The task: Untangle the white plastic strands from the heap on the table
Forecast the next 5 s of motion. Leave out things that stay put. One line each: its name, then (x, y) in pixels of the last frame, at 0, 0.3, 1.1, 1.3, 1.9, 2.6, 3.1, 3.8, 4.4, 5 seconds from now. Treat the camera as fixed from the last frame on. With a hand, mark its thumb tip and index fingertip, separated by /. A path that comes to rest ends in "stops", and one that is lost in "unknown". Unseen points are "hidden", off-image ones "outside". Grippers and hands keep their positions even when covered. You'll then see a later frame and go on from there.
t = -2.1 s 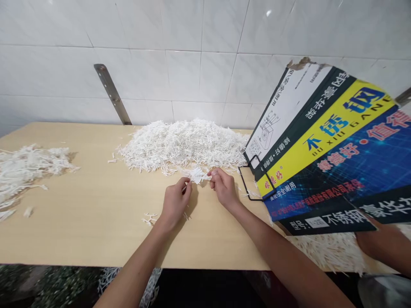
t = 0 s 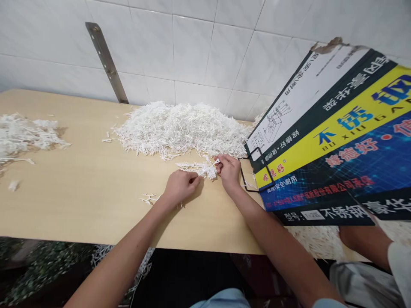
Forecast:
small bunch of white plastic strands: (205, 170) (209, 170) (205, 166) (199, 169) (201, 170) (196, 167) (197, 172) (201, 167) (196, 165) (201, 168)
left hand: (199, 176)/(191, 186) (202, 177)/(191, 186) (199, 175)/(188, 184) (193, 174)/(183, 183) (194, 178)/(188, 188) (191, 170)/(183, 181) (195, 176)/(182, 183) (196, 170)/(184, 181) stops
right hand: (219, 152)/(216, 159) (223, 151)/(219, 158) (221, 148)/(219, 159) (219, 149)/(214, 153) (220, 149)/(218, 157) (201, 166)/(198, 162) (233, 148)/(227, 155) (213, 156)/(211, 163) (216, 155)/(212, 149) (215, 155)/(211, 155)

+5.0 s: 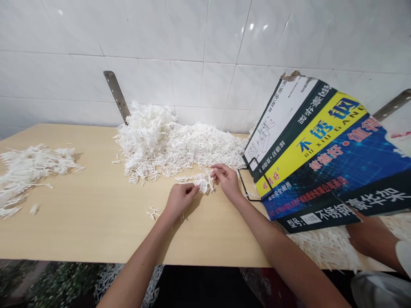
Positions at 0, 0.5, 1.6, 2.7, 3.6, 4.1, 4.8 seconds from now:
small bunch of white plastic strands: (202, 182) (200, 178) (195, 183) (210, 178) (205, 171) (207, 176) (184, 195)
large tangled heap of white plastic strands: (33, 169) (33, 169) hidden (91, 156) stops
left hand: (199, 186)/(188, 197) (190, 180)/(190, 177) unknown
right hand: (214, 168)/(212, 169) (207, 175)/(208, 179) (206, 176)/(207, 180) (211, 169)/(213, 171) (208, 172)/(208, 170) (205, 175)/(205, 176) (207, 178)/(209, 186)

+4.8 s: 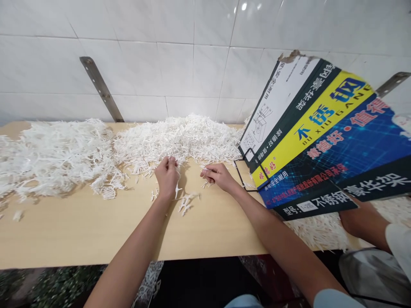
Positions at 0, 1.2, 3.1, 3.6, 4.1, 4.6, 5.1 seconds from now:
small bunch of white plastic strands: (180, 190) (201, 173) (194, 177) (193, 178) (189, 177) (190, 176) (203, 174)
large tangled heap of white plastic strands: (57, 157) (57, 157) hidden (37, 172) (34, 177) (57, 176) (57, 176)
left hand: (174, 156)/(178, 165) (208, 173)/(205, 166) unknown
right hand: (203, 171)/(205, 179) (207, 163)/(207, 171) (204, 165)/(205, 165) (204, 166)/(204, 166) (204, 166)/(203, 167) (204, 166)/(203, 166) (203, 171)/(204, 172)

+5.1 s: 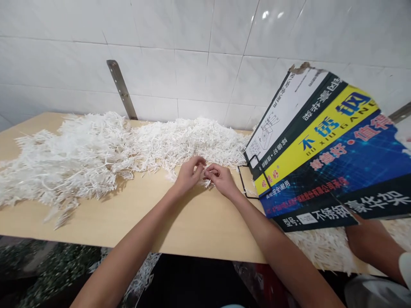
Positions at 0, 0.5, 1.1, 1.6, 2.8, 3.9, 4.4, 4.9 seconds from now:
left hand: (203, 164)/(209, 165) (210, 176)/(199, 183) (196, 168)/(200, 171) (201, 173)/(201, 160) (205, 172)/(198, 181) (202, 171)/(200, 171) (203, 169)/(199, 175) (202, 169)/(198, 176)
right hand: (205, 172)/(207, 173) (209, 168)/(211, 172) (211, 165)/(206, 164) (205, 171)/(203, 162) (210, 165)/(206, 160) (206, 168)/(206, 168) (207, 166)/(205, 169) (207, 165)/(206, 163)

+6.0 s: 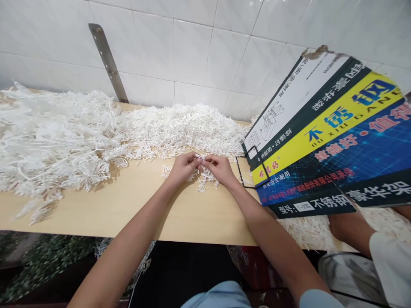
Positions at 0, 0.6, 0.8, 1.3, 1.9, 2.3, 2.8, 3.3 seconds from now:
small bunch of white plastic strands: (201, 165) (200, 166) (206, 167) (199, 162) (193, 163) (182, 159) (175, 156) (192, 215)
left hand: (203, 159)/(201, 164) (202, 160)/(202, 160) (205, 163)/(204, 164) (202, 156)/(199, 156) (198, 154)/(195, 152) (182, 145)/(175, 142) (167, 134)/(159, 134) (177, 199)/(178, 191)
right hand: (202, 161)/(202, 162) (203, 161)/(201, 164) (218, 152)/(216, 155) (204, 159)/(201, 159) (217, 151)/(214, 145) (204, 162)/(200, 158) (219, 158)/(216, 160) (273, 184)/(266, 195)

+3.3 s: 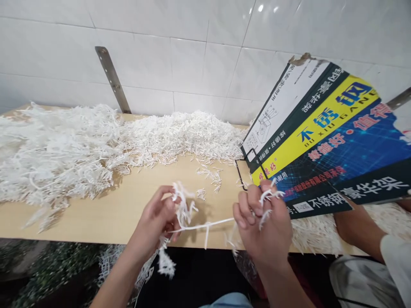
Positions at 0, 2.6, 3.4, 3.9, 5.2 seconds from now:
small bunch of white plastic strands: (189, 218) (127, 263) (195, 194) (201, 194) (178, 177)
left hand: (176, 203)/(177, 196) (137, 218)/(142, 235) (198, 183)/(196, 189) (204, 179)/(196, 195) (178, 161)/(180, 166)
right hand: (265, 185)/(260, 196) (194, 141)/(192, 139) (208, 177)/(203, 175) (206, 173)/(199, 161) (190, 210)/(184, 197)

